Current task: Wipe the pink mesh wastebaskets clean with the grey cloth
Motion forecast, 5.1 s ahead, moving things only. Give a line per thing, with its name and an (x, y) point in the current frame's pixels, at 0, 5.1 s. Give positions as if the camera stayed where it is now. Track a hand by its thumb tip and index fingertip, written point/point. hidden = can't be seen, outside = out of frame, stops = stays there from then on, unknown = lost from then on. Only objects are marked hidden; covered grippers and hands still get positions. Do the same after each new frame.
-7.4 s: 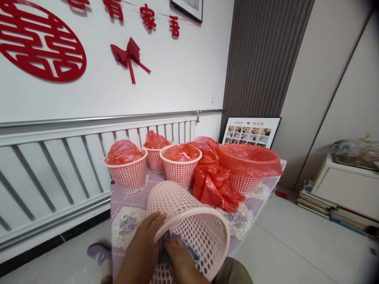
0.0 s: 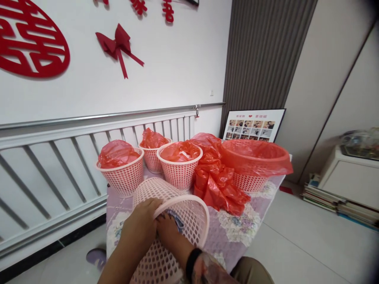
pink mesh wastebasket: (171, 223) (182, 237)
left hand: (149, 220)/(161, 202) (152, 241)/(171, 214)

